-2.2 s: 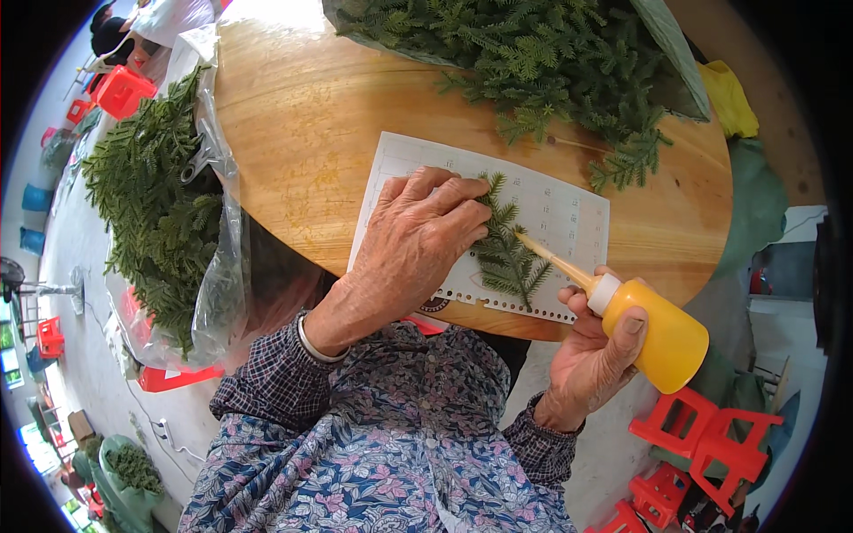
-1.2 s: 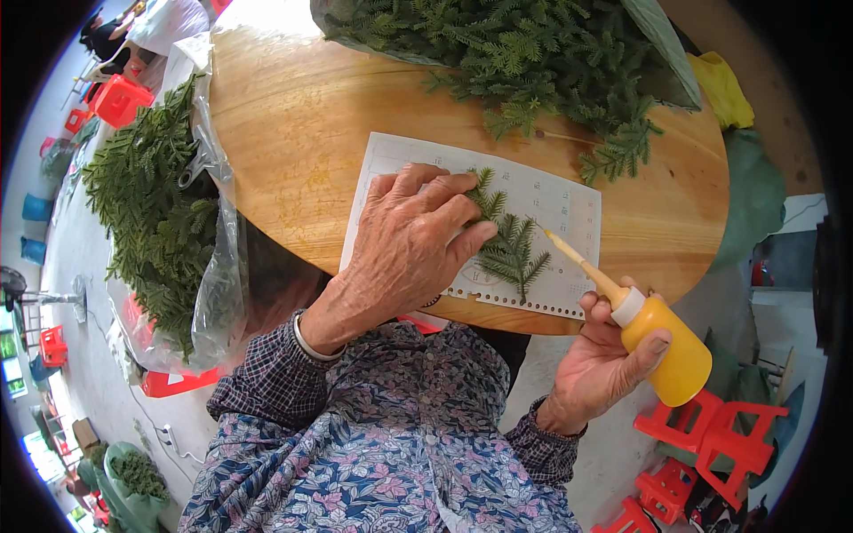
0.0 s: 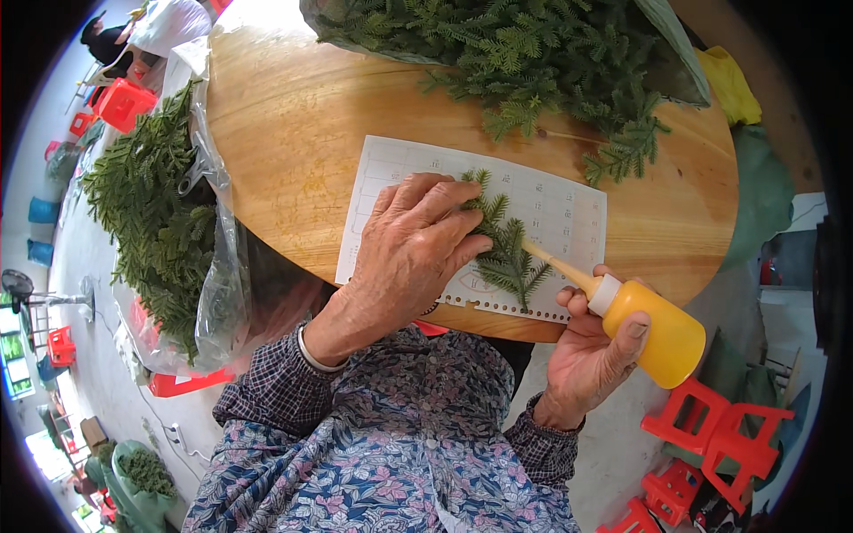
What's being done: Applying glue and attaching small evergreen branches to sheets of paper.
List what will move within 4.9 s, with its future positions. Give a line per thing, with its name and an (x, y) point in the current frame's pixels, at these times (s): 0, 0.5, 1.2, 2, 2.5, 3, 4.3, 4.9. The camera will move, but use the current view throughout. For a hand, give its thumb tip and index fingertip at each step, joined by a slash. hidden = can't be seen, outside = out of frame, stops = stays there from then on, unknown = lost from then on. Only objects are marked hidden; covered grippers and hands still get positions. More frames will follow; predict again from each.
yellow glue squeeze bottle: (648, 329) (650, 336) (655, 347) (659, 363) (660, 402) (648, 394) (640, 375) (648, 389)
right hand: (645, 321)/(640, 275) (645, 325)/(643, 283) (651, 339)/(650, 295) (651, 357)/(653, 312) (663, 410)/(667, 343) (646, 393)/(654, 333) (629, 367)/(642, 315) (632, 382)/(646, 326)

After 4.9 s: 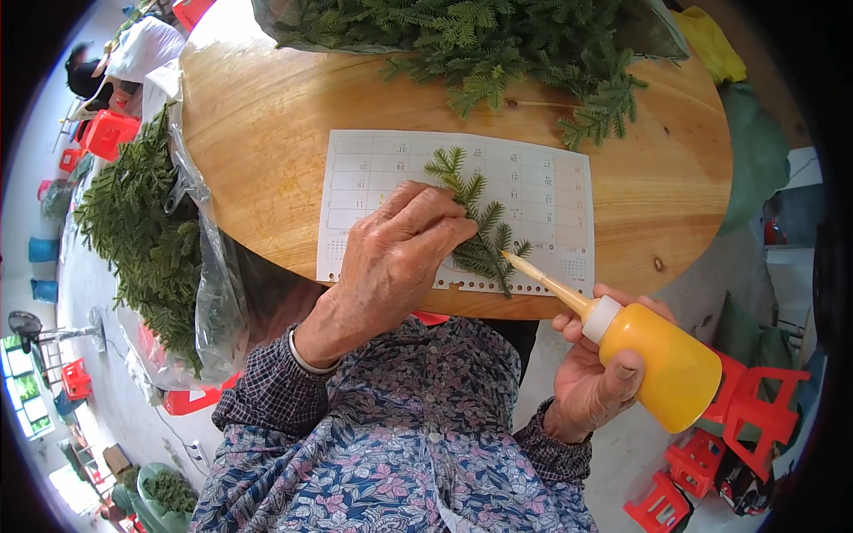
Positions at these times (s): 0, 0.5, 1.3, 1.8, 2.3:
right hand: (635, 357)/(647, 293) (641, 372)/(652, 306) (652, 380)/(655, 314) unknown

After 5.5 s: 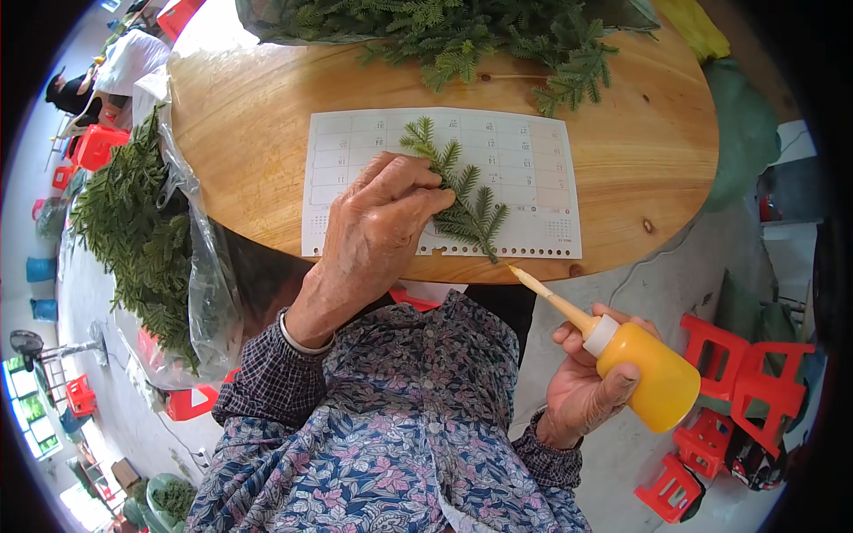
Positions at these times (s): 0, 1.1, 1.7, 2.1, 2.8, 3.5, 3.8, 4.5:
yellow glue squeeze bottle: (642, 370) (639, 225) (649, 194) (667, 211) (670, 213) stops
small evergreen sprig: hidden hidden hidden hidden (513, 44) (518, 125) (506, 121) (506, 113)
right hand: (640, 372)/(639, 314) (656, 222)/(624, 208) (654, 189)/(636, 164) (674, 205)/(654, 185) (679, 207)/(659, 188) unknown

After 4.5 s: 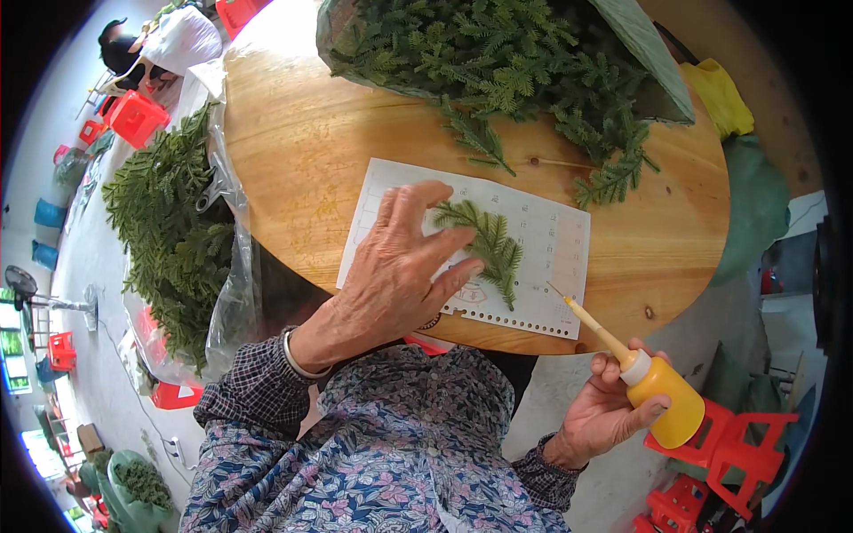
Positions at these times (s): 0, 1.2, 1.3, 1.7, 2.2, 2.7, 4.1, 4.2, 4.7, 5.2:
yellow glue squeeze bottle: (661, 398) (601, 319) (601, 319) (620, 343) (600, 342) (618, 355) (574, 343) (577, 347) (579, 348) (586, 358)
small evergreen sprig: (489, 247) (482, 254) (481, 256) (481, 261) (475, 254) stops
left hand: (463, 256)/(476, 224) (445, 259)/(459, 243) (446, 260)/(458, 243) (444, 271)/(451, 244) (437, 269)/(448, 241) stops
right hand: (672, 410)/(665, 351) (621, 321)/(577, 264) (623, 322)/(582, 266) (623, 340)/(612, 286) (577, 326)/(605, 280) (608, 350)/(624, 294) (527, 310)/(574, 272) (528, 311)/(576, 273) (532, 312)/(579, 275) (537, 327)/(589, 288)

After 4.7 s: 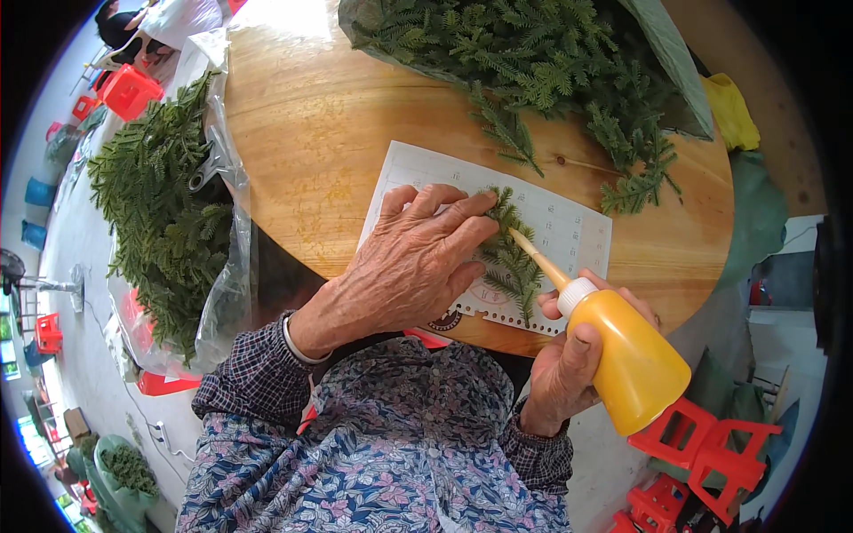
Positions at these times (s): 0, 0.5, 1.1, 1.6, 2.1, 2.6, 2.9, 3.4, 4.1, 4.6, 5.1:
yellow glue squeeze bottle: (624, 356) (629, 365) (628, 363) (631, 370) (633, 381) (618, 398) (623, 395) (636, 391) (641, 390) (639, 391) (630, 411)
right hand: (585, 321)/(624, 287) (593, 336)/(630, 299) (594, 332)/(624, 290) (597, 345)/(624, 301) (602, 362)/(633, 315) (575, 390)/(626, 333) (580, 382)/(626, 328) (602, 379)/(636, 327) (608, 376)/(640, 322) (605, 375)/(638, 322) (589, 394)/(634, 342)

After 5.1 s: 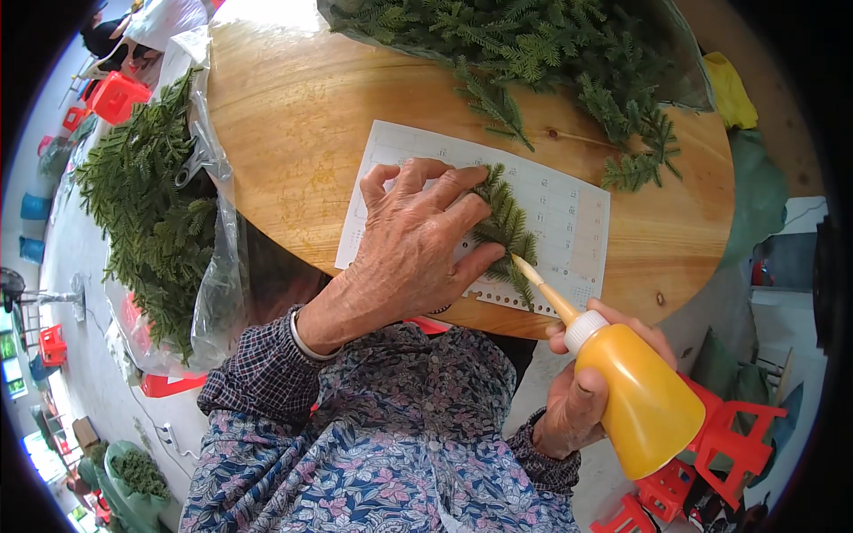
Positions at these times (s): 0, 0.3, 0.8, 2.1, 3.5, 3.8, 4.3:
yellow glue squeeze bottle: (634, 393) (636, 387) (638, 400) (641, 437) (614, 440) (624, 445) (616, 438)
left hand: (485, 251)/(479, 222) (485, 256)/(480, 221) (485, 257)/(480, 222) (487, 257)/(482, 224) (503, 274)/(489, 225) (495, 274)/(487, 228) (494, 274)/(482, 233)
right hand: (590, 376)/(636, 318) (597, 377)/(639, 315) (597, 387)/(639, 327) (610, 473)/(663, 382) (568, 474)/(631, 385) (576, 469)/(644, 388) (577, 447)/(627, 364)

